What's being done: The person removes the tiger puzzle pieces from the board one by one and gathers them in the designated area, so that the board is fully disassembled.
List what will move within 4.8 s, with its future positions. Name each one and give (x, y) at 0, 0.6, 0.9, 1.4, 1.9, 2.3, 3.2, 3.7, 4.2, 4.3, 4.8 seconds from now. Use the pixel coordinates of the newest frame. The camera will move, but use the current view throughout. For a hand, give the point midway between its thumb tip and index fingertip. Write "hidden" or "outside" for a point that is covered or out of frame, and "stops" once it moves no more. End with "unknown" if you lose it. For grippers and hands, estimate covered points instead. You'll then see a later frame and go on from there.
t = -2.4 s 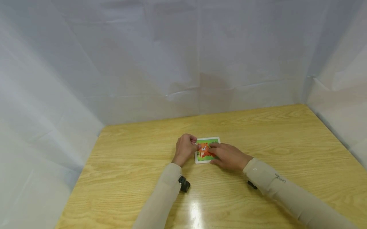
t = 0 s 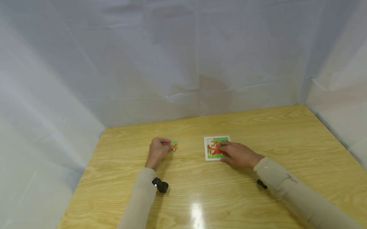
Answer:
left hand: (168, 143) (165, 145) (165, 145) (165, 144) (175, 144) (190, 143) (201, 148) stops

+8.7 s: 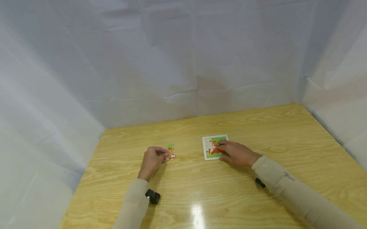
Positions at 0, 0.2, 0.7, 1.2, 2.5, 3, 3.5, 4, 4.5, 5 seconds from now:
left hand: (164, 152) (164, 152) (164, 153) (172, 150) (199, 156) stops

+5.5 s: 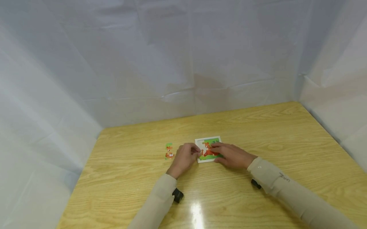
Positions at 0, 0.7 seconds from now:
green corner puzzle piece with tiger paws: (204, 155) (192, 156)
left hand: (196, 152) (184, 151)

